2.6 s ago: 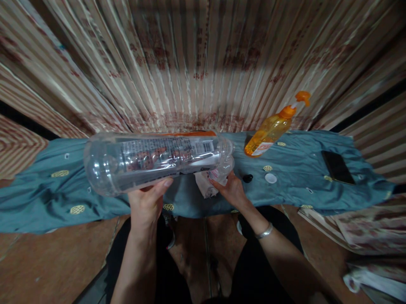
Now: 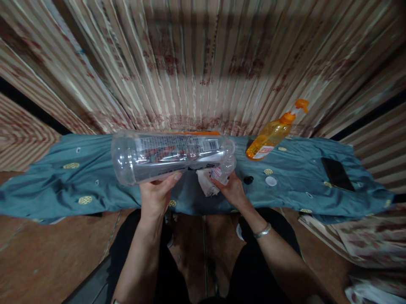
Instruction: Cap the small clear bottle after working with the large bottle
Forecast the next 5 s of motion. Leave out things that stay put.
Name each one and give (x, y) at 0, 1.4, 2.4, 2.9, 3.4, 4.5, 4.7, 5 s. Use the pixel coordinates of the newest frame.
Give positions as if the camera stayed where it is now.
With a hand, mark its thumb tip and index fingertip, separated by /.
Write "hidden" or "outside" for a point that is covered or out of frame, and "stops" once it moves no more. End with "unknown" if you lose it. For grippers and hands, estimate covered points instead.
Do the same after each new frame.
large clear plastic bottle with orange and white label: (171, 155) (179, 159) (176, 160) stops
left hand: (184, 171)/(168, 151) (186, 176)/(168, 153) (187, 174)/(165, 150) (187, 176)/(166, 156) (187, 174)/(167, 152) (188, 174)/(172, 155) (188, 174)/(167, 151) (187, 174)/(159, 148)

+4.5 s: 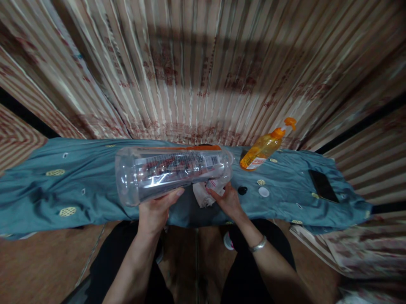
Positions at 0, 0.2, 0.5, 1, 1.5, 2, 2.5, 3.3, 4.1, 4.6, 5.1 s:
left hand: (185, 187)/(169, 166) (185, 187)/(163, 161) (184, 187)/(156, 158) (184, 187)/(162, 160) (185, 186)/(165, 162) (185, 187)/(173, 174) (185, 186)/(173, 171) (185, 187)/(169, 166) (186, 187)/(168, 163) (184, 187)/(168, 165) (185, 186)/(172, 167)

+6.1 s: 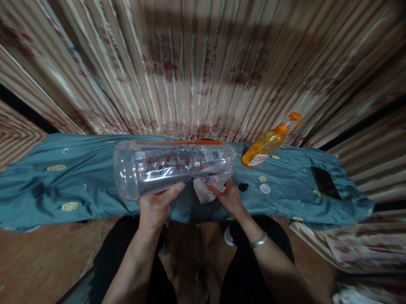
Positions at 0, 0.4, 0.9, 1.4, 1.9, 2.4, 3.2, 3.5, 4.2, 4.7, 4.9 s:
left hand: (186, 182)/(173, 165) (186, 182)/(172, 167) (186, 182)/(171, 163) (186, 182)/(174, 172) (186, 182)/(175, 174) (186, 182)/(171, 162) (187, 182)/(170, 158) (186, 182)/(170, 159) stops

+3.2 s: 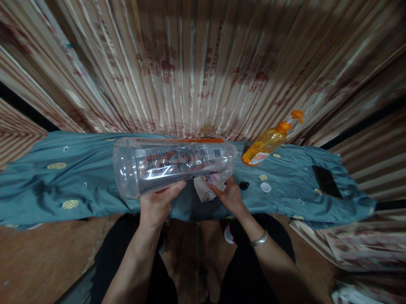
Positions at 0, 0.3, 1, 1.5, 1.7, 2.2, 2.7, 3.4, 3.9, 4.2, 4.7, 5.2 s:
left hand: (187, 180)/(170, 156) (187, 181)/(171, 158) (187, 180)/(174, 162) (187, 180)/(171, 159) (187, 181)/(172, 159) (187, 181)/(172, 160) (186, 181)/(177, 168) (186, 181)/(177, 168) (186, 180)/(176, 163) (187, 181)/(163, 153) stops

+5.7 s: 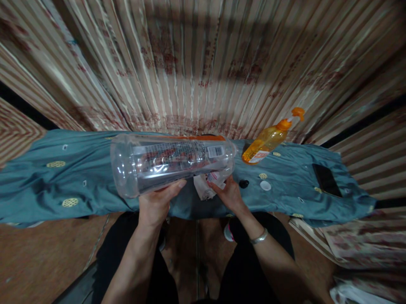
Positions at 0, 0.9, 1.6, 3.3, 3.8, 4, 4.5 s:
large clear plastic bottle with orange and white label: (171, 161) (171, 161) (172, 161) (180, 159) stops
left hand: (187, 179)/(158, 148) (187, 179)/(164, 151) (187, 179)/(166, 153) (183, 178)/(169, 156) (184, 179)/(172, 162) (183, 178)/(173, 163) (183, 178)/(176, 170)

